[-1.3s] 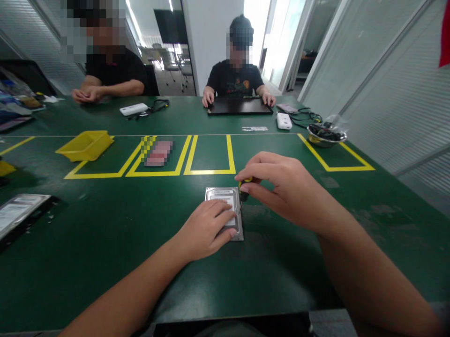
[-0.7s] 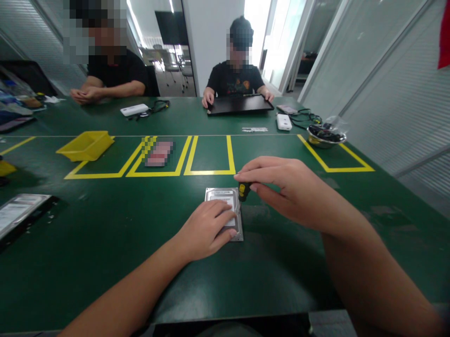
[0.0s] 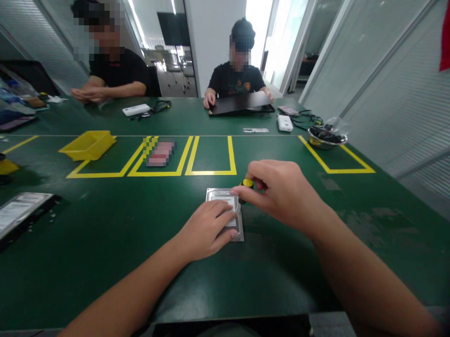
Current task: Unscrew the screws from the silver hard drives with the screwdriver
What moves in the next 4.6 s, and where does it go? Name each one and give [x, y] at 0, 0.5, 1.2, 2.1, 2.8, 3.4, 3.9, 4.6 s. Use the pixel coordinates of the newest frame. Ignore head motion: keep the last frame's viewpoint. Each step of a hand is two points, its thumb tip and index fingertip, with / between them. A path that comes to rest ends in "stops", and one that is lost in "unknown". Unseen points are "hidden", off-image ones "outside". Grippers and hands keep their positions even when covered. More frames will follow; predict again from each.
black and yellow screwdriver: [245, 191] [248, 184] [249, 178] [257, 184] [273, 177] [264, 184] [265, 187] [262, 190]
left hand: [235, 232]/[239, 217] [235, 233]/[239, 218] [235, 232]/[239, 218] [235, 233]/[238, 219] [236, 232]/[239, 219] [236, 235]/[238, 219] [233, 246]/[238, 221] [236, 243]/[239, 217]
right hand: [235, 189]/[253, 186] [237, 175]/[255, 184] [240, 175]/[257, 182] [247, 180]/[272, 186] [273, 185]/[270, 170] [269, 193]/[264, 183] [265, 203]/[264, 194] [266, 207]/[264, 201]

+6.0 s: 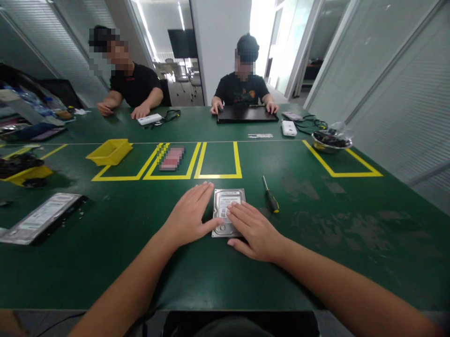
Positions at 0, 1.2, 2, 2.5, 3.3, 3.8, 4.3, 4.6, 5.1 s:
small metal screw: hidden hidden hidden hidden hidden [217, 203] [208, 206] [208, 206] [211, 204]

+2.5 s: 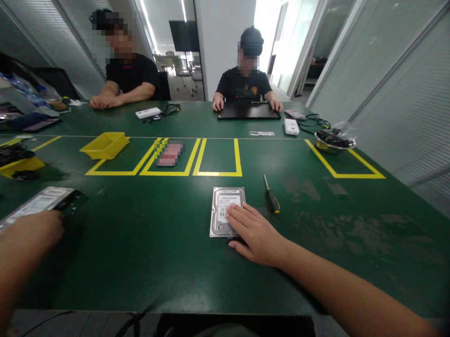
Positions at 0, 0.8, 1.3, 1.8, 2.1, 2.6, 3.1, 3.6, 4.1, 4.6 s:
small metal screw: hidden hidden [215, 203] [207, 205] [206, 205] [210, 203] [215, 204] [216, 204] [212, 202] [216, 209]

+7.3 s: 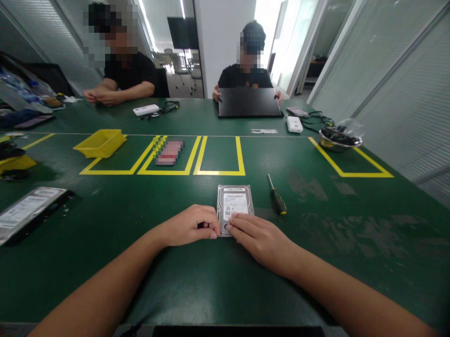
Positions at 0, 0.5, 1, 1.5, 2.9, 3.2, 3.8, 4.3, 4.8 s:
right hand: [239, 239]/[228, 230] [239, 239]/[228, 229] [240, 240]/[228, 230] [239, 239]/[227, 230] [239, 240]/[227, 229] [239, 240]/[228, 229] [239, 240]/[227, 230] [258, 215]/[252, 204] [274, 202]/[275, 196]

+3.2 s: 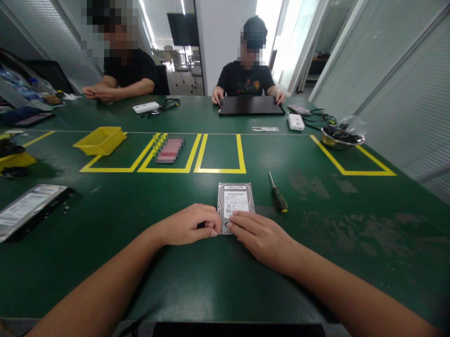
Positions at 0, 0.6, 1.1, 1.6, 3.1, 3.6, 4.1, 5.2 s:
right hand: [240, 238]/[228, 227] [239, 238]/[228, 227] [259, 212]/[253, 202] [275, 200]/[276, 193] [268, 188]/[254, 160] [222, 209]/[214, 198] [219, 210]/[209, 202] [208, 213]/[206, 216]

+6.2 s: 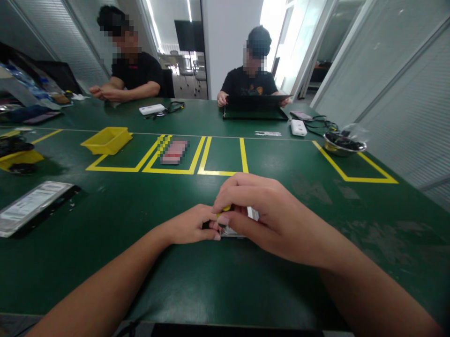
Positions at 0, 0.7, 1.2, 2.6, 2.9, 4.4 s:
black and yellow screwdriver: [223, 216] [218, 226] [222, 218] [222, 219] [223, 217] [219, 218]
right hand: [227, 214]/[219, 222] [230, 221]/[205, 222] [232, 215]/[223, 225] [216, 221]/[225, 222] [223, 219]/[217, 223] [237, 224]/[207, 230]

